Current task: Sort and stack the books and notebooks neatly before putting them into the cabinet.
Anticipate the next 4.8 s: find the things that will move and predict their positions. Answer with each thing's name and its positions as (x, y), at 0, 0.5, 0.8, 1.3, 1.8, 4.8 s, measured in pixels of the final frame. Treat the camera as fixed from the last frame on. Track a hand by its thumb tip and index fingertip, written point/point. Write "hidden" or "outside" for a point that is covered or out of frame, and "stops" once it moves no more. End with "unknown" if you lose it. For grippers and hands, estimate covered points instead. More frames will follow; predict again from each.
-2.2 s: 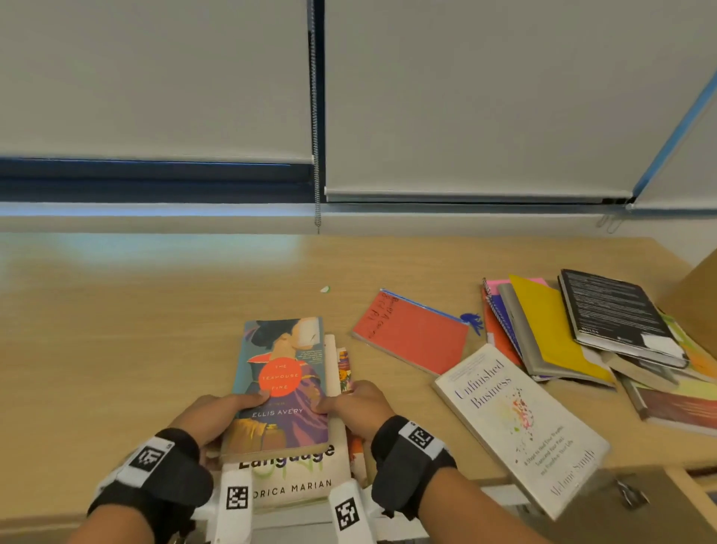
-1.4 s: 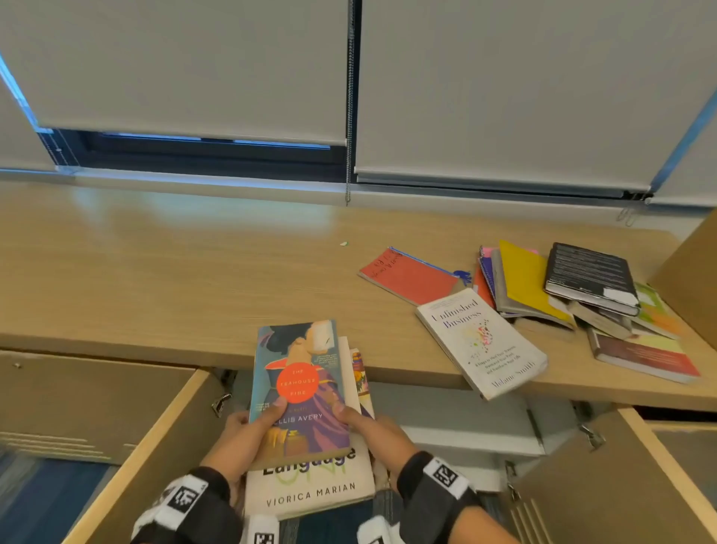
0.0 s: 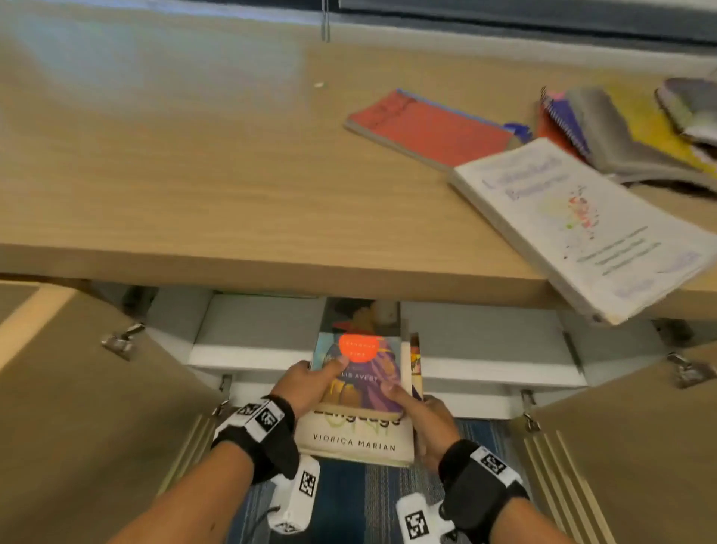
stack of books with colorful Ellis Avery novel on top: (361, 376) (373, 315) (368, 319) (361, 320) (357, 275) hidden
white book Unfinished Business: (583, 222) hidden hidden hidden hidden (347, 194)
left hand: (346, 358)/(334, 378) (366, 306)/(356, 320) (367, 307)/(349, 316) (320, 357)/(328, 327) (346, 380)/(328, 315) (328, 159)/(331, 153)
right hand: (381, 397)/(382, 399) (388, 322)/(386, 327) (382, 324)/(391, 330) (373, 371)/(364, 319) (372, 320)/(363, 271) (422, 186)/(445, 225)

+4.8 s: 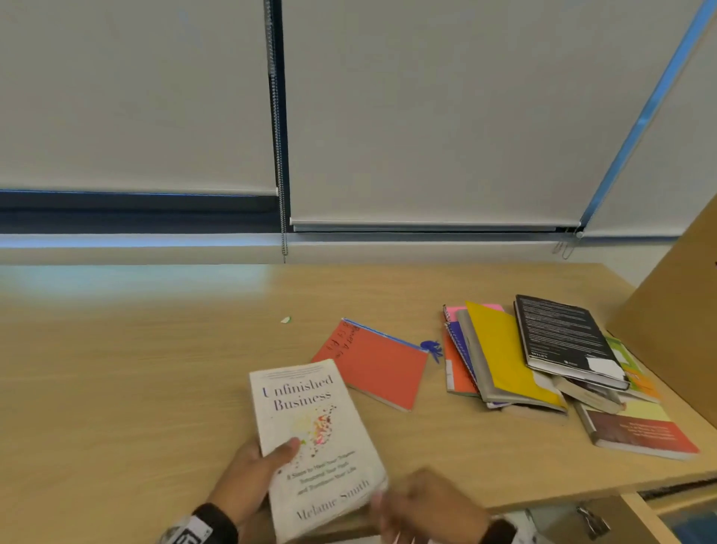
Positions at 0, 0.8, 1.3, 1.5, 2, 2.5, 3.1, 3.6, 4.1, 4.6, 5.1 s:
white book Unfinished Business: (316, 442) (316, 417) (310, 418) (311, 415) (320, 415) (318, 415) (284, 415) (169, 344) (284, 395) (289, 394) (343, 370)
yellow notebook with blue spiral notebook: (504, 353) (482, 351) (383, 330) stops
black book Data-Driven DEI: (567, 339) (567, 339) (567, 339) (567, 339) (565, 336) (570, 326) (366, 280) (282, 409) (310, 454) (313, 453) (353, 374)
left hand: (304, 447)/(305, 432) (307, 422)/(298, 416) (298, 416)/(284, 415) (297, 414)/(284, 418) (306, 405)/(291, 413) (304, 408)/(292, 413) (258, 407)/(256, 412) (139, 337)/(143, 343) (254, 401)/(246, 391) (254, 397)/(244, 386) (428, 413)/(440, 397)
right hand: (368, 495)/(385, 522) (459, 377)/(454, 384) (404, 359)/(403, 374) (462, 358)/(456, 372) (565, 365)/(548, 388) (546, 327)/(544, 344) (380, 317)/(385, 312) (337, 475)/(343, 465) (333, 406)/(342, 392) (330, 415)/(329, 400) (493, 375)/(498, 354)

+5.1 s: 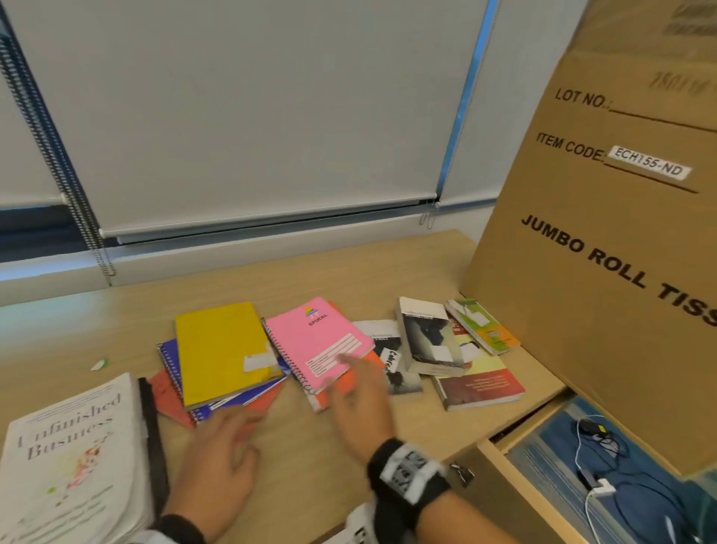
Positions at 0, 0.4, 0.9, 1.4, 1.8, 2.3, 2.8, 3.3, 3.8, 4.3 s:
white book Unfinished Business: (76, 471) (76, 471) (76, 471) (76, 471) (69, 479) (36, 488) (38, 460) (18, 469) (17, 476) outside
black book Data-Driven DEI: (155, 449) (155, 449) (155, 449) (155, 449) (155, 449) (155, 449) (155, 449) outside outside outside
red and yellow anti-corruption book: (476, 378) (474, 375) (452, 355) (321, 346) (206, 376) (157, 415) outside outside outside outside
left hand: (263, 445)/(276, 421) (453, 415)/(446, 387) (431, 350)/(433, 361) (283, 362)/(286, 356) (78, 489)/outside (38, 492)/(13, 499) (17, 464)/(28, 451) (8, 502)/(5, 476) (2, 535)/(3, 479) outside
right hand: (335, 378)/(342, 352) (489, 372)/(506, 373) (470, 360)/(467, 379) (338, 359)/(326, 349) (232, 365)/(225, 349) (177, 395)/(171, 375) (127, 402)/(103, 423) (104, 440)/(117, 423) (108, 446)/(106, 423) (75, 492)/(57, 467)

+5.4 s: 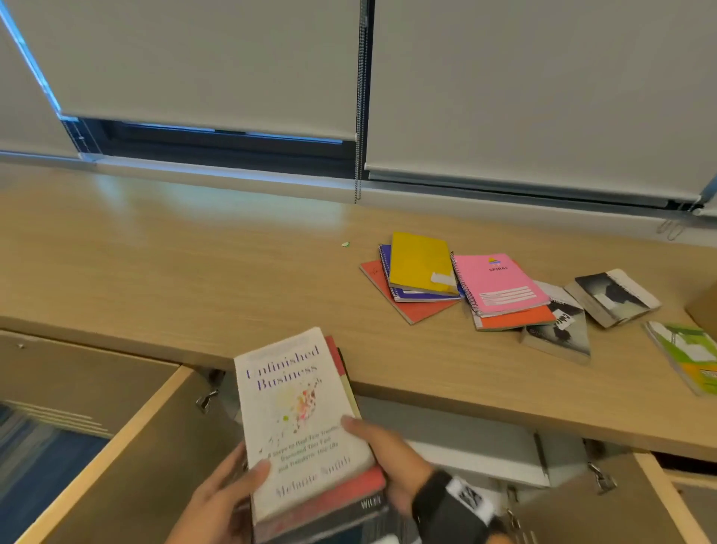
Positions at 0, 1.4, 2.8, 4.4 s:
white book Unfinished Business: (300, 421) (401, 413) (413, 342) hidden
black book Data-Driven DEI: (336, 516) (407, 434) (417, 350) hidden
red and yellow anti-corruption book: (327, 496) (404, 434) (414, 351) hidden
left hand: (274, 472)/(268, 439) (393, 412)/(393, 399) (381, 445)/(390, 411) (510, 421)/(518, 420)
right hand: (337, 432)/(335, 427) (420, 415)/(414, 417) (417, 363)/(410, 332) (514, 403)/(515, 396)

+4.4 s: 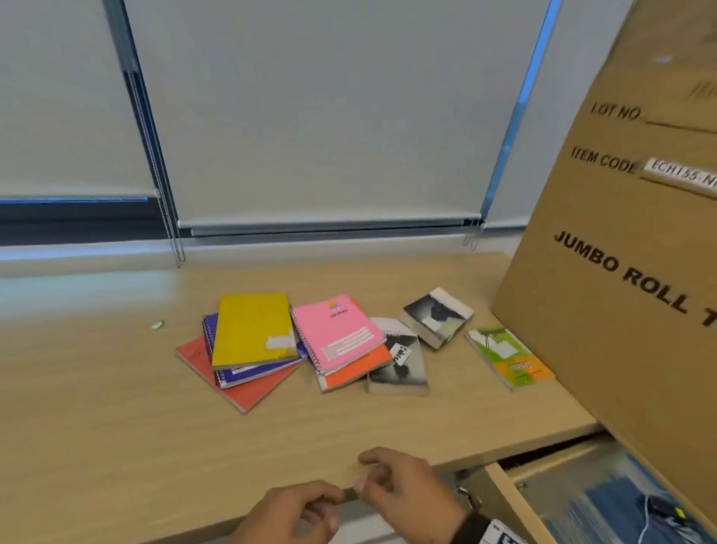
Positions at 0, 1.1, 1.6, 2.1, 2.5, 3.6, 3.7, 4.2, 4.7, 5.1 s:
Wuthering Heights paperback with handwritten label: (398, 357) (360, 327) (367, 305) (379, 348) (365, 371) (365, 378) (365, 384) (359, 406) (359, 403) (361, 400)
Wuthering Heights paperback with blank sticker: (437, 316) (437, 316) (437, 316) (437, 316) (427, 318) (407, 290) (399, 305) (367, 369) stops
green and orange Tennis book: (510, 357) (510, 357) (510, 357) (510, 357) (510, 357) (510, 357) (510, 357) (510, 357) (511, 334) (451, 338)
left hand: (346, 523)/(357, 513) (370, 373)/(379, 364) (357, 337)/(367, 326) (376, 344)/(372, 339) (355, 369)/(349, 374) (349, 365)/(351, 375) (345, 361)/(353, 373) (364, 361)/(357, 363) stops
right hand: (353, 490)/(356, 474) (369, 351)/(374, 362) (364, 324)/(368, 323) (389, 279)/(384, 267) (412, 327)/(461, 320) (411, 260)/(409, 249) (400, 266)/(395, 259) (351, 324)/(346, 325) (450, 319)/(470, 311) (413, 352)/(419, 347)

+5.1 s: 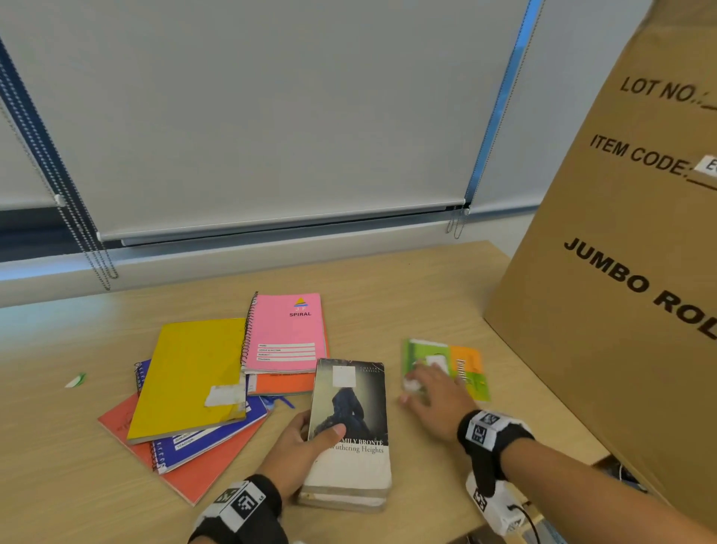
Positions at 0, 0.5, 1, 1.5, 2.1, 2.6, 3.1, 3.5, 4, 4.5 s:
Wuthering Heights paperback with handwritten label: (344, 500) (342, 503) (344, 503) (343, 502) (343, 501) (326, 515) (302, 376) (269, 385) outside outside
Wuthering Heights paperback with blank sticker: (348, 430) (346, 430) (346, 429) (345, 430) (345, 473) (323, 509) (292, 402) (256, 405) outside outside
green and orange Tennis book: (446, 369) (410, 362) (410, 375) (399, 364) (323, 415) (281, 470) (194, 531) outside hidden outside
left hand: (348, 437)/(333, 411) (350, 438)/(332, 412) (347, 428)/(329, 409) (337, 413)/(316, 374) (331, 404)/(334, 381) (321, 460)/(317, 402) (270, 486)/(282, 409) (244, 485)/(260, 403) outside outside
right hand: (403, 390)/(408, 378) (438, 389)/(426, 378) (402, 381)/(434, 357) (422, 343)/(409, 343) (364, 399)/(364, 382) (344, 433)/(339, 394) (312, 459)/(313, 394) (288, 478)/(284, 401) outside outside

